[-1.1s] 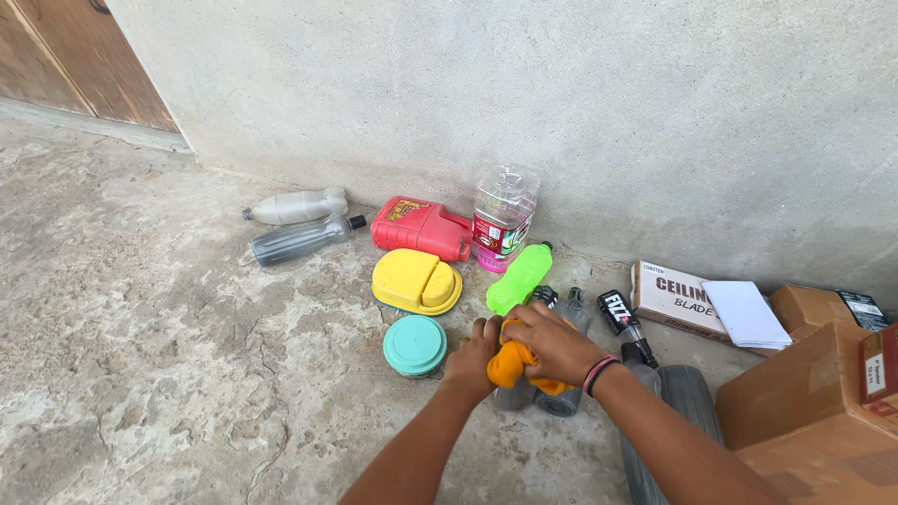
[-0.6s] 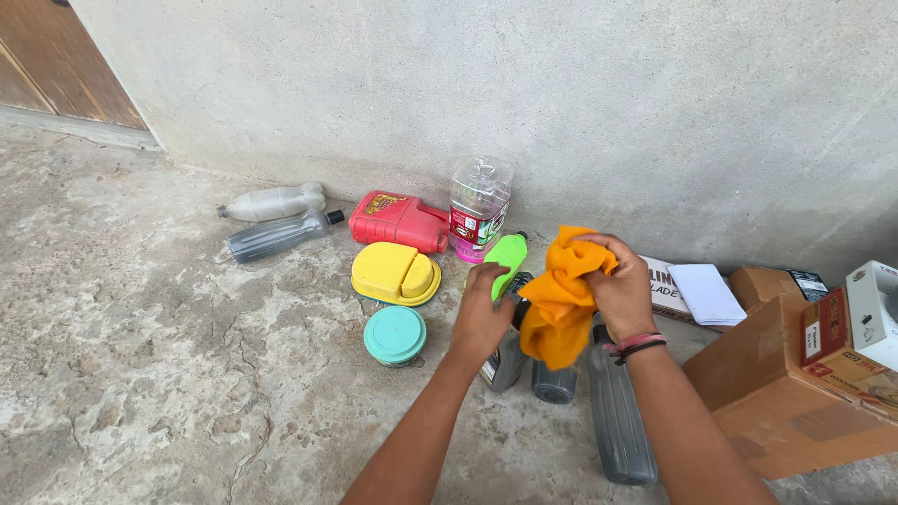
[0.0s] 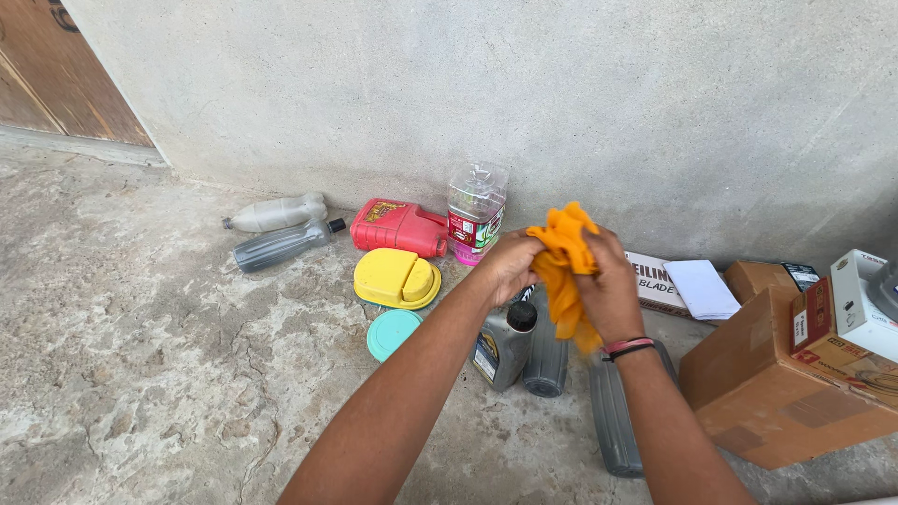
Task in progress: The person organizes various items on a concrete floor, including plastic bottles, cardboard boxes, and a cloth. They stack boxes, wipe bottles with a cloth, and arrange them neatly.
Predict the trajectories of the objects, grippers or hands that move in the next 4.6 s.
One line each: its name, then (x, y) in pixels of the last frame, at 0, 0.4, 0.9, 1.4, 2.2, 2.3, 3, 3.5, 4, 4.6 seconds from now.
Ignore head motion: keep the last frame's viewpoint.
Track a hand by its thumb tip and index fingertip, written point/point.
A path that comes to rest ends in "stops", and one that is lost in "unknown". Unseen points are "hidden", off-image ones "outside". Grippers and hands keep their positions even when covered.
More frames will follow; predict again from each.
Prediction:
orange cloth: (567, 267) (579, 275) (596, 312) (494, 321) (494, 277) (463, 308) (557, 315) (618, 284) (600, 274) (578, 276)
gray motor oil bottle with black cap: (502, 346) (502, 346) (502, 354) (470, 315) (455, 311) (443, 315) (472, 320) (492, 324) stops
left hand: (554, 237)/(559, 230) (572, 260)/(566, 232) (505, 333)/(532, 322) (480, 303)/(480, 281) (432, 306)/(443, 283) (431, 305)/(444, 282) (466, 311)/(476, 289) (555, 307)/(548, 262) (595, 266)/(598, 229) (568, 278)/(591, 256)
right hand: (576, 267)/(579, 227) (591, 264)/(597, 237) (601, 306)/(611, 294) (512, 336)/(510, 306) (515, 318)/(508, 281) (484, 330)/(468, 299) (560, 317)/(563, 302) (617, 286)/(616, 267) (602, 264)/(584, 254) (570, 277)/(601, 241)

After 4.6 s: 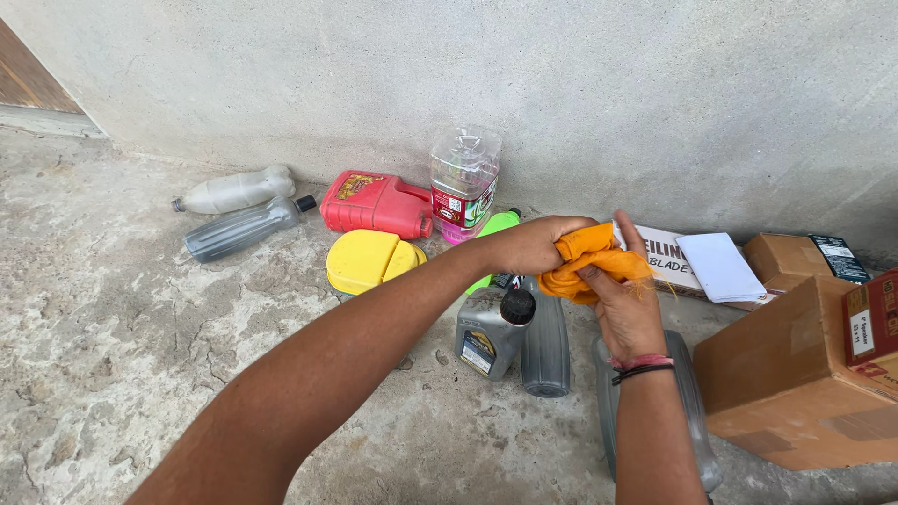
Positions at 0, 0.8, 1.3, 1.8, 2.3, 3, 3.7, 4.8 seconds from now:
orange cloth: (591, 264) (598, 245) (527, 289) (584, 291) (564, 284) (526, 307) (547, 280) (614, 200)
gray motor oil bottle with black cap: (492, 331) (492, 331) (492, 331) (486, 344) (502, 340) (493, 333) (504, 326) (503, 317)
left hand: (579, 266)/(606, 239) (589, 253)/(586, 251) (512, 337)/(521, 314) (529, 317)/(532, 272) (528, 295)/(519, 268) (526, 271)/(512, 260) (522, 274)/(506, 266) (572, 189)/(547, 186)
right hand: (582, 266)/(619, 220) (559, 273)/(580, 223) (518, 308)/(523, 278) (580, 290)/(595, 276) (552, 291)/(566, 270) (526, 322)/(536, 302) (540, 279)/(543, 282) (620, 182)/(625, 176)

